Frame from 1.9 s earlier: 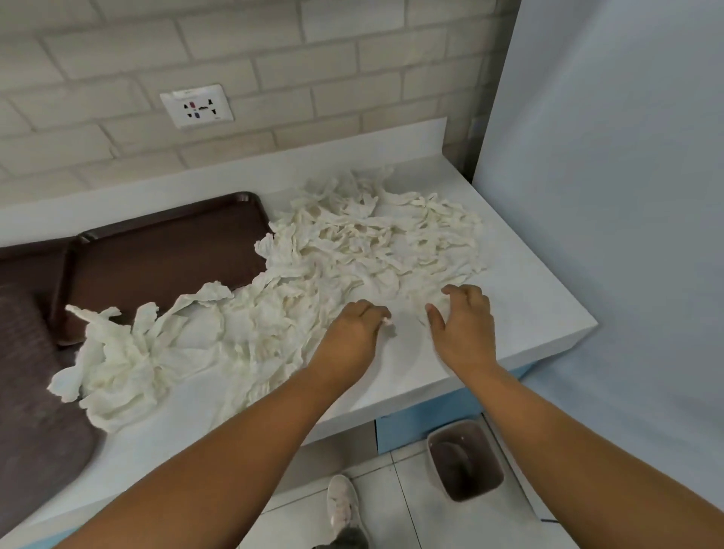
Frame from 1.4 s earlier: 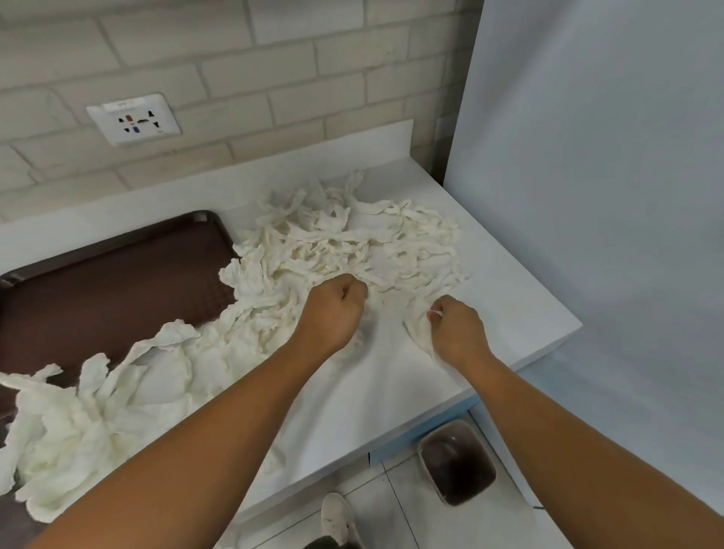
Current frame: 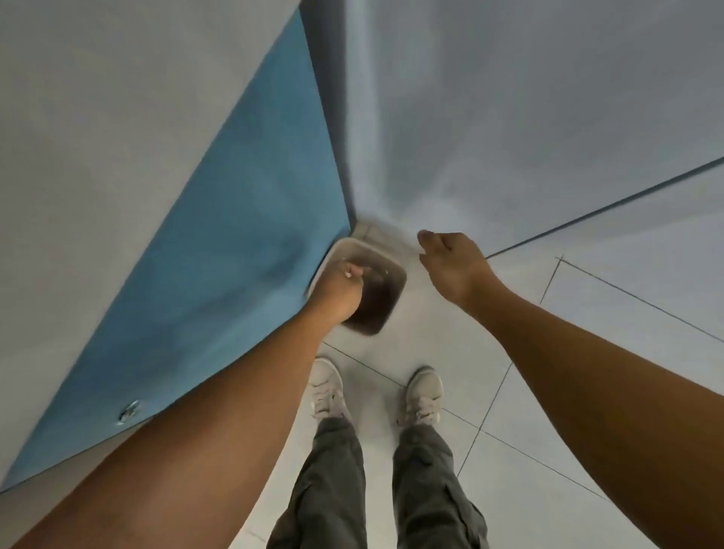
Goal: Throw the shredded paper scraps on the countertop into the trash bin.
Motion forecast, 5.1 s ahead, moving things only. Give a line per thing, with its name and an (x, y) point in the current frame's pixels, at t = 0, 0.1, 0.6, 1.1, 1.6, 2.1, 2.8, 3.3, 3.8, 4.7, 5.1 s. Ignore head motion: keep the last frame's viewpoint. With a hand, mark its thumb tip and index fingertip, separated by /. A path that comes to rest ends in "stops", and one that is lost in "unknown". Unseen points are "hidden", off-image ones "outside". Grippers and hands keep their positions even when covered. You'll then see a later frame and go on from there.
white paper scrap: (348, 274) (354, 279) (369, 284) (358, 291) hidden hidden hidden hidden hidden hidden hidden
white paper scrap: (418, 253) (417, 261) (419, 288) (370, 284) hidden hidden hidden hidden hidden hidden hidden
white paper scrap: hidden hidden hidden hidden hidden hidden hidden hidden outside hidden (511, 8)
left hand: (353, 273)/(365, 271) (355, 284)/(367, 279) (358, 281)/(348, 261) (339, 294)/(337, 279) (363, 275)/(357, 267) outside unknown
right hand: (422, 229)/(424, 265) (419, 249)/(415, 267) (426, 292)/(411, 280) (369, 296)/(371, 271) (405, 293)/(411, 260) (501, 87)/outside unknown

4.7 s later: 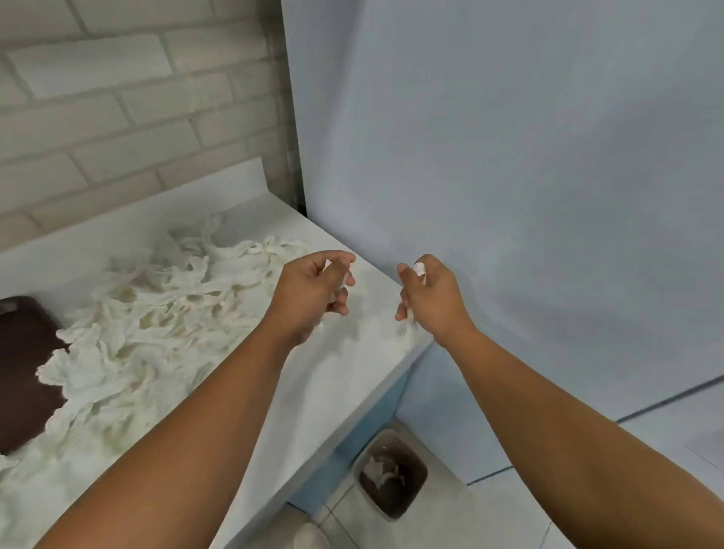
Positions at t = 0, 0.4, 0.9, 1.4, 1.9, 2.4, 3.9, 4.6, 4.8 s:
white paper scrap: (329, 267) (429, 451) (390, 486) (384, 486) (407, 482) hidden hidden hidden hidden
white paper scrap: (417, 272) (478, 402) (454, 442) (439, 469) (427, 488) (400, 489) hidden hidden hidden
left hand: (342, 261)/(353, 265) (446, 373)/(429, 411) (402, 442)/(395, 466) (390, 461)/(387, 470) (389, 469)/(387, 469) (374, 482)/(375, 477) (361, 384)/(357, 356) (93, 527)/(83, 500) outside/(88, 522)
right hand: (402, 264)/(415, 279) (469, 398)/(466, 407) (445, 456)/(452, 478) (437, 468)/(440, 491) (431, 488)/(424, 485) (403, 486)/(406, 481) (405, 374)/(393, 348) (136, 485)/(116, 452) (144, 463)/(119, 452)

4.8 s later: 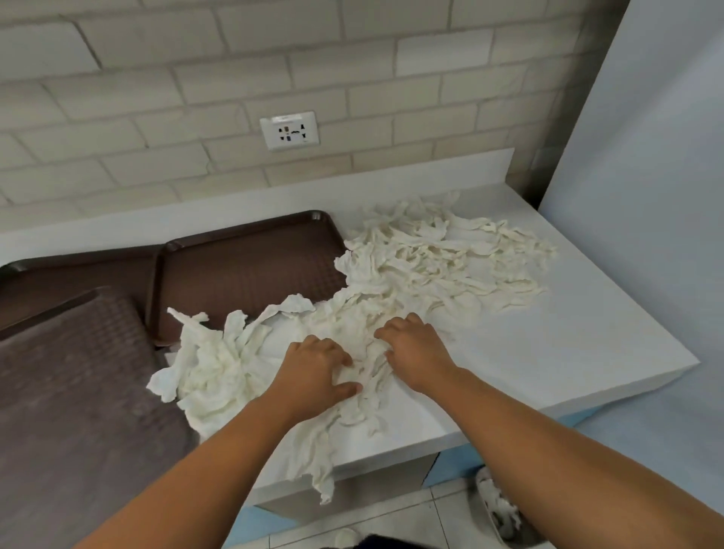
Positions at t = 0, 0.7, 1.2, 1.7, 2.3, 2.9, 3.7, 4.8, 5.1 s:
white paper scrap: (320, 473) (320, 473) (320, 473) (320, 473) (381, 442) (374, 327) (597, 495) (518, 522) (533, 511)
white paper scrap: hidden (387, 297) (407, 283) (459, 299) (474, 356) (557, 378) hidden hidden hidden
left hand: (363, 385)/(353, 364) (364, 321)/(354, 328) (396, 279)/(400, 271) (406, 319)/(412, 312) (375, 422)/(365, 408) (392, 304)/(373, 321) (604, 448)/(607, 455) (528, 501)/(525, 502) (538, 506)/(534, 494)
right hand: (390, 346)/(374, 331) (406, 272)/(393, 280) (410, 268)/(403, 282) (435, 290)/(439, 297) (458, 350)/(458, 358) (534, 359)/(535, 382) (669, 462)/(703, 515) (575, 529)/outside outside/(562, 548)

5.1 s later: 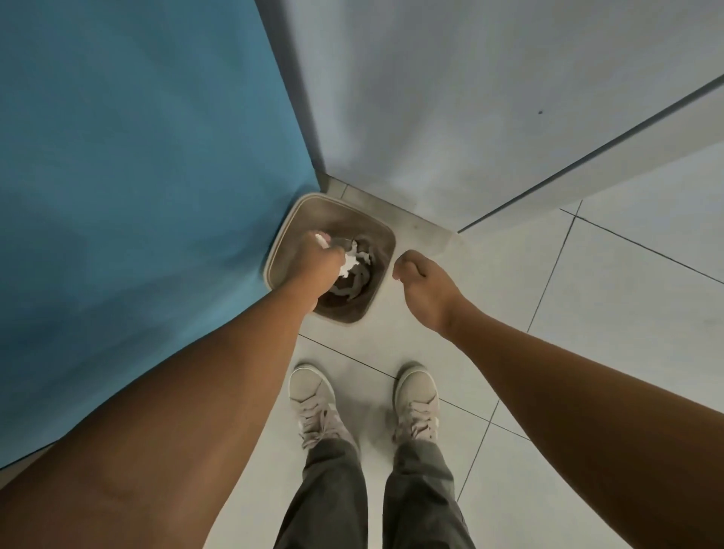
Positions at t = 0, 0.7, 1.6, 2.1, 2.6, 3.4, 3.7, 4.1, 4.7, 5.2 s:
white paper scrap: (345, 259) (318, 254) hidden hidden hidden hidden hidden hidden hidden hidden
left hand: (343, 249)/(333, 236) (296, 271)/(299, 251) unknown
right hand: (406, 265)/(394, 277) (332, 258)/(330, 245) unknown

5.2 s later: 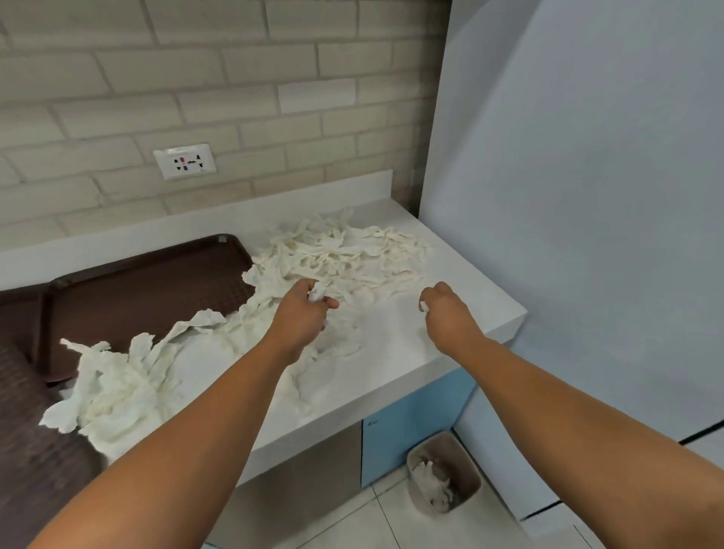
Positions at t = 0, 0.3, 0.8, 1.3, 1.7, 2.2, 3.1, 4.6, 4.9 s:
white paper scrap: (316, 294) (384, 343) (479, 411) (455, 448) (446, 456) (449, 457) hidden hidden hidden
white paper scrap: (423, 306) (462, 351) (526, 439) (508, 476) (488, 495) (469, 481) (489, 474) hidden hidden
white paper scrap: hidden hidden hidden hidden hidden hidden hidden (292, 376) (278, 370)
white paper scrap: hidden hidden hidden hidden hidden hidden hidden (322, 360) (307, 352)
left hand: (319, 305)/(326, 288) (412, 299)/(399, 323) (492, 411)/(493, 425) (462, 453)/(452, 472) (448, 457)/(446, 462) (446, 453)/(443, 445) (467, 453)/(467, 440) (297, 385)/(282, 365) (273, 376)/(272, 361)
right hand: (440, 319)/(425, 309) (491, 338)/(484, 318) (538, 431)/(538, 429) (505, 478)/(506, 473) (486, 486)/(486, 491) (474, 475)/(468, 471) (481, 470)/(484, 454) (321, 366)/(324, 338) (311, 350)/(308, 344)

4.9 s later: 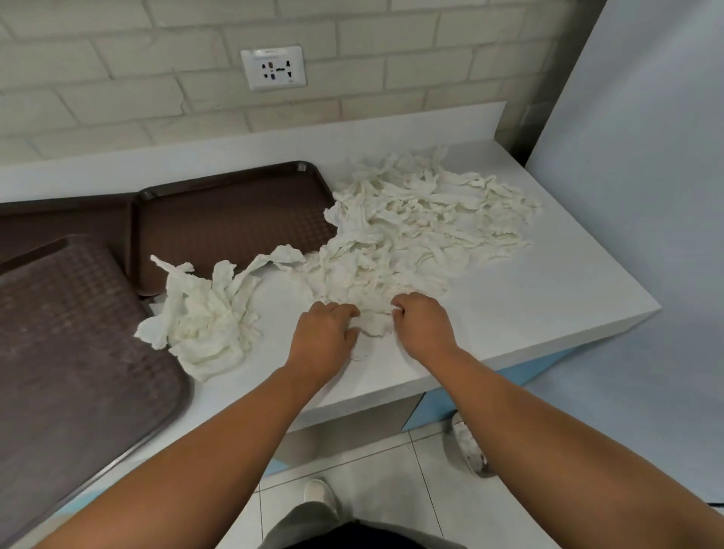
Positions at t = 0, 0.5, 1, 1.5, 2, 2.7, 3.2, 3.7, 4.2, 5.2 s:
white paper scrap: (360, 325) (345, 284) (351, 292) (353, 263) hidden hidden (508, 426) (482, 439) (490, 441) hidden
white paper scrap: (391, 310) (419, 281) (434, 296) hidden hidden (616, 451) (547, 457) (522, 478) (502, 450) hidden
left hand: (354, 329)/(354, 314) (334, 263)/(345, 258) (350, 280)/(354, 281) (361, 214)/(353, 247) (566, 294)/(550, 325) (601, 406)/(585, 431) (508, 428)/(509, 430) (482, 440)/(482, 429) (474, 432)/(479, 424) (598, 416)/(606, 400)
right hand: (397, 309)/(392, 301) (407, 269)/(416, 282) (445, 305)/(435, 296) (442, 268)/(458, 308) (623, 314)/(639, 360) (624, 458)/(610, 443) (551, 459)/(545, 448) (521, 479)/(519, 473) (498, 447)/(500, 442) (621, 440)/(624, 423)

